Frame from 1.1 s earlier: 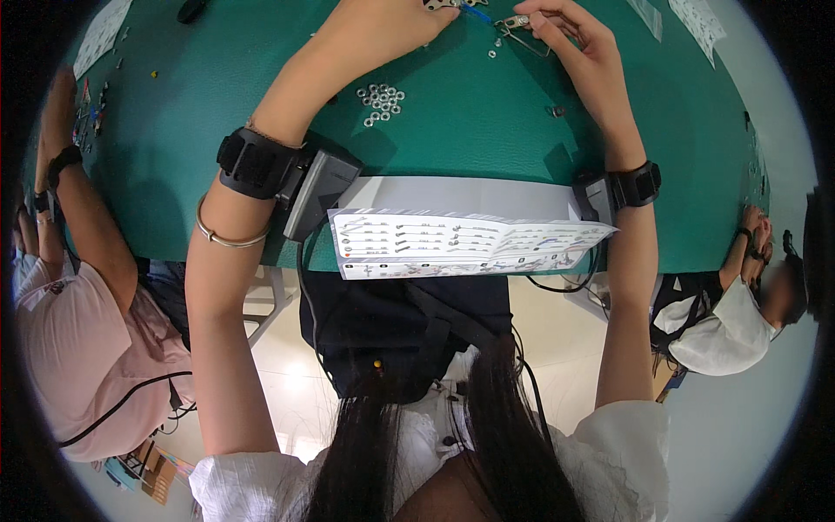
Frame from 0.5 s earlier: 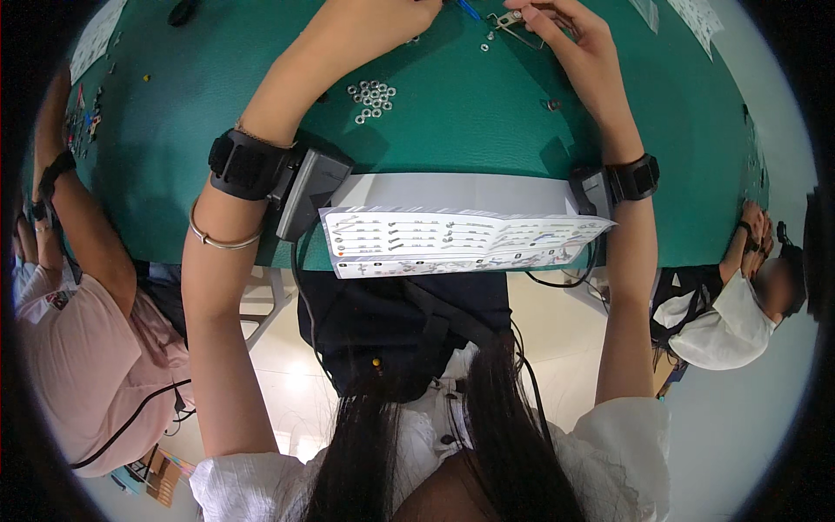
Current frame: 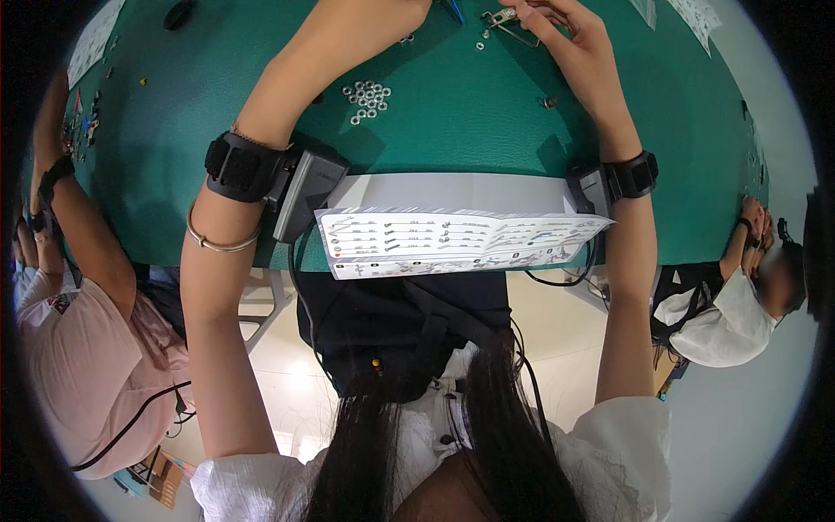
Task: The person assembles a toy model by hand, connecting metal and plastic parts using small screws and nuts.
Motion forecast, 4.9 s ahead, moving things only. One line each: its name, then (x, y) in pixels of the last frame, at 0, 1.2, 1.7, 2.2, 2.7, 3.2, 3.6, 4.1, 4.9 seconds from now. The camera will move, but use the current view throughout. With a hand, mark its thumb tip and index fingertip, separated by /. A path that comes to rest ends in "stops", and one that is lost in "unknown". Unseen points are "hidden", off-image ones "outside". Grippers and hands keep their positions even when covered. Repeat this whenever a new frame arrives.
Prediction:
small silver metal bracket assembly: (502, 16) (501, 8) (516, 7) (531, 8) (547, 9) hidden hidden hidden hidden
right hand: (519, 7)/(505, 6) (506, 15)/(511, 11) (511, 9)/(533, 19) (529, 4)/(547, 17) (529, 9)/(535, 5) (540, 2)/(520, 10) outside/(523, 7) outside outside

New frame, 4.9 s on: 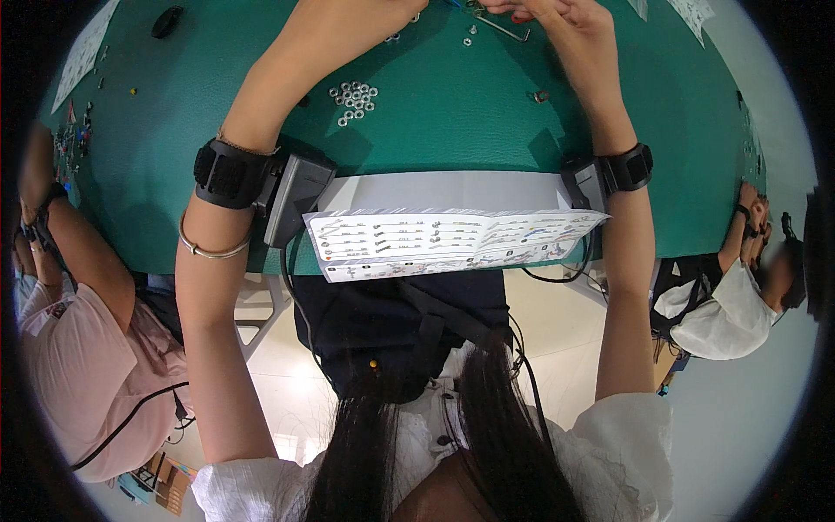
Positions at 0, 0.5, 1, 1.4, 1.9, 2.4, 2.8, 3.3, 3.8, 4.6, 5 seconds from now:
small silver metal bracket assembly: hidden hidden hidden outside (492, 7) (491, 15) (495, 21) (492, 16) (498, 18) (511, 8) (508, 8)
left hand: outside outside outside outside (466, 13)/outside (477, 27)/(467, 13) (479, 29)/(472, 32) (471, 16)/(466, 39) (477, 23)/(477, 46) outside (436, 2)/outside
right hand: outside outside/(501, 4) outside/(516, 10) (506, 5)/(505, 2) (510, 7)/outside (515, 12)/outside (517, 15)/outside (494, 33)/(476, 2) (483, 36)/(473, 13) (500, 19)/(501, 4) (497, 19)/(497, 3)

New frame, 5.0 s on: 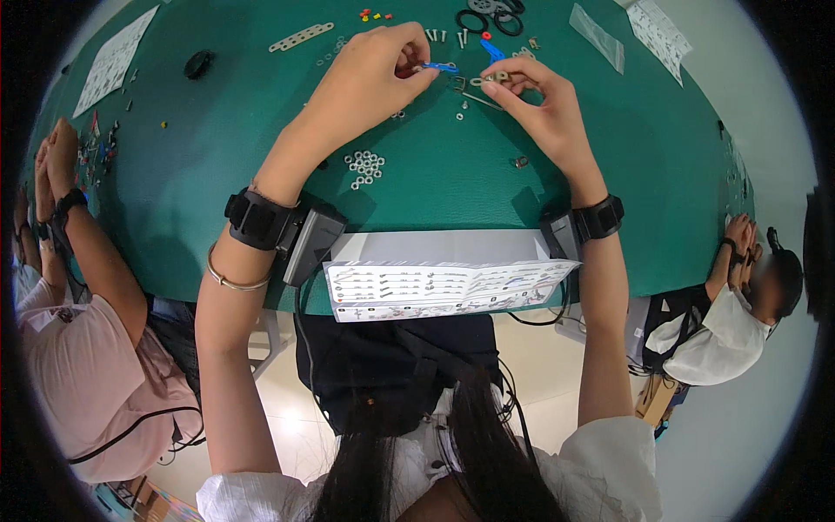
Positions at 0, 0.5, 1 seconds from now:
red, blue and metal toy subassembly: (428, 67) (403, 105) (414, 104)
left hand: (432, 74)/(422, 60) (414, 75)/(428, 60) (413, 83)/(437, 61)

